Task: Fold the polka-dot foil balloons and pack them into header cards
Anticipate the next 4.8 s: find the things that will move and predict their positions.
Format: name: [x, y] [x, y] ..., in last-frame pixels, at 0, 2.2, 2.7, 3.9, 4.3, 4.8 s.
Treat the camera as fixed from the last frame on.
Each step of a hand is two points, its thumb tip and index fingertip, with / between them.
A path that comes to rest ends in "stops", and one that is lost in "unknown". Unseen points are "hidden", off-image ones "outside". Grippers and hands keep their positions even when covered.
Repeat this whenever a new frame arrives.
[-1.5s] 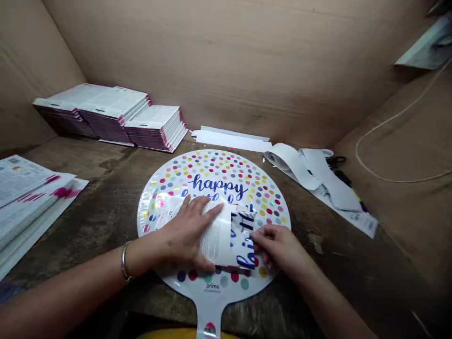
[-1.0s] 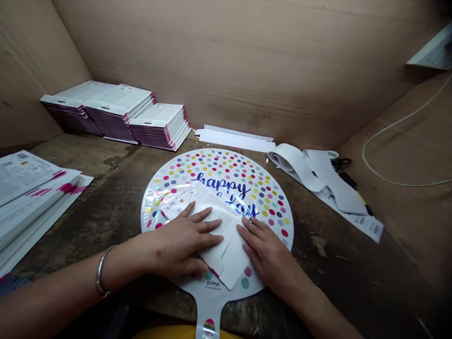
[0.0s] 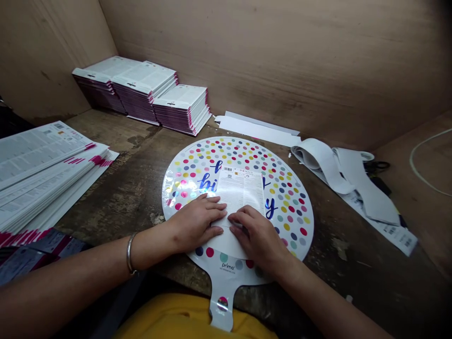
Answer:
white printed header card: [240, 207] [243, 215] [240, 209] [238, 203] [251, 203] [251, 203]
left hand: [220, 231]/[229, 215] [222, 237]/[229, 217] [228, 248]/[232, 243] [222, 228]/[221, 194] [250, 227]/[246, 215] [248, 225]/[242, 213]
right hand: [234, 226]/[228, 222] [278, 269]/[274, 244] [256, 254]/[248, 244] [252, 222]/[260, 225] [283, 232]/[274, 226] [269, 242]/[259, 220]

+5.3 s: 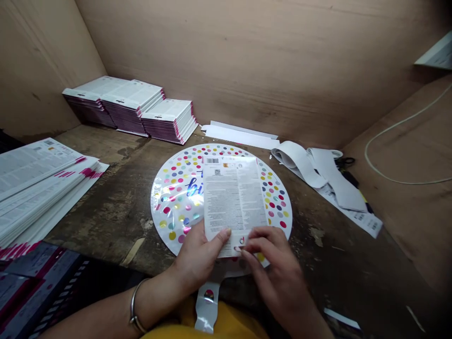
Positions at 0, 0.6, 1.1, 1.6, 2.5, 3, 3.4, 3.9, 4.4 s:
white printed header card: [233, 205] [224, 197] [210, 194] [230, 201] [171, 104] [167, 108] stops
polka-dot happy birthday foil balloon: [221, 198] [221, 198] [221, 198] [221, 198] [221, 198] [221, 198] [224, 189] [228, 192] [229, 190]
small white punch-out tab: [239, 249] [258, 296] [301, 332] hidden hidden hidden hidden hidden hidden
left hand: [228, 223]/[229, 216] [219, 217]/[219, 211] [209, 215]/[209, 204] [227, 223]/[224, 217] [163, 115]/[167, 111] [193, 193]/[202, 179] [195, 255]/[207, 254] [210, 243]/[217, 241] [214, 194]/[211, 207]
right hand: [259, 257]/[256, 261] [267, 263]/[262, 271] [304, 338]/outside [332, 289]/[319, 263] unknown

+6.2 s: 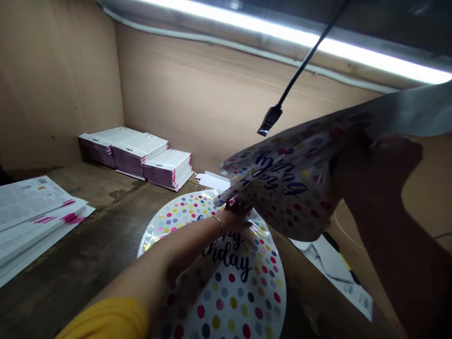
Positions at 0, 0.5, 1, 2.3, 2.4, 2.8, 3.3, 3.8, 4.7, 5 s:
polka-dot happy birthday foil balloon: [286, 174] [257, 204] [225, 237] [220, 230] [216, 229] [217, 230] [217, 234] [215, 231] [210, 232] [214, 234]

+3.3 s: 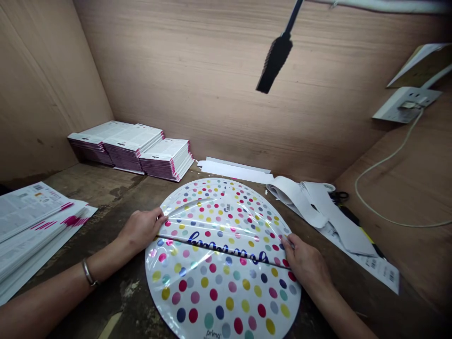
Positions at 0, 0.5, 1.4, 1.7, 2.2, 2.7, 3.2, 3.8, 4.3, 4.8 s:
polka-dot happy birthday foil balloon: [225, 220] [222, 218] [217, 220] [219, 222] [224, 222] [233, 228] [211, 276] [204, 277] [214, 229] [211, 239]
left hand: [165, 216]/[162, 221] [165, 211]/[159, 213] [229, 285]/[234, 252] [166, 258]/[169, 230] [223, 261]/[228, 249] [216, 257]/[220, 254] [178, 287]/[186, 275] [172, 258]/[178, 256] [175, 240]/[175, 235] [174, 245]/[179, 243]
right hand: [283, 238]/[285, 247] [278, 236]/[280, 243] [280, 270]/[277, 242] [249, 271]/[244, 245] [257, 271]/[249, 243] [267, 307]/[250, 286] [262, 299]/[248, 266] [257, 272]/[246, 265] [252, 243]/[259, 256] [248, 242]/[255, 252]

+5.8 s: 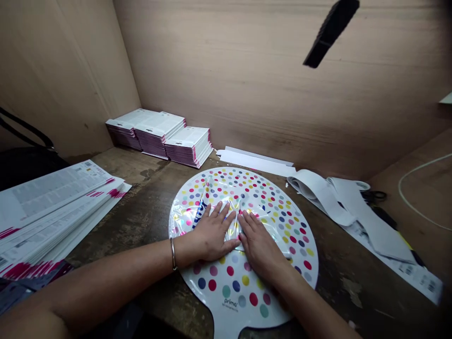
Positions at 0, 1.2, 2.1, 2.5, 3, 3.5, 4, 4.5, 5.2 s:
polka-dot happy birthday foil balloon: [226, 215] [236, 214] [222, 243] [230, 227] [235, 228] [240, 228] [240, 235] [242, 244] [235, 232]
left hand: [238, 240]/[235, 210] [225, 192]/[222, 189] [194, 238]/[201, 242] [200, 221]/[199, 218] [206, 218]/[211, 211] [228, 229]/[230, 206] unknown
right hand: [241, 232]/[239, 215] [256, 207]/[268, 187] [268, 265]/[256, 260] [260, 236]/[266, 252] [258, 233]/[261, 241] [250, 258]/[250, 233] [236, 214]/[239, 208] [248, 226]/[248, 234] [254, 250]/[248, 258]

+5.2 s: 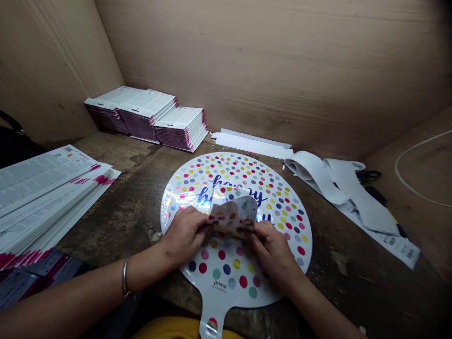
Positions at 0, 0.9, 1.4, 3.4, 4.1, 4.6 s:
polka-dot happy birthday foil balloon: [232, 215] [228, 215] [247, 242] [305, 234] [261, 248] [236, 231]
white printed header card: [44, 175] [44, 175] [44, 175] [213, 223] [208, 211] [194, 205]
left hand: [208, 226]/[209, 231] [223, 235]/[229, 217] [226, 222]/[233, 222] [219, 242]/[225, 221] [225, 263]/[237, 209] [219, 262]/[231, 203]
right hand: [250, 231]/[244, 238] [242, 238]/[234, 208] [289, 240]/[251, 220] [307, 239]/[309, 229] [271, 235]/[268, 226] [244, 220]/[242, 213]

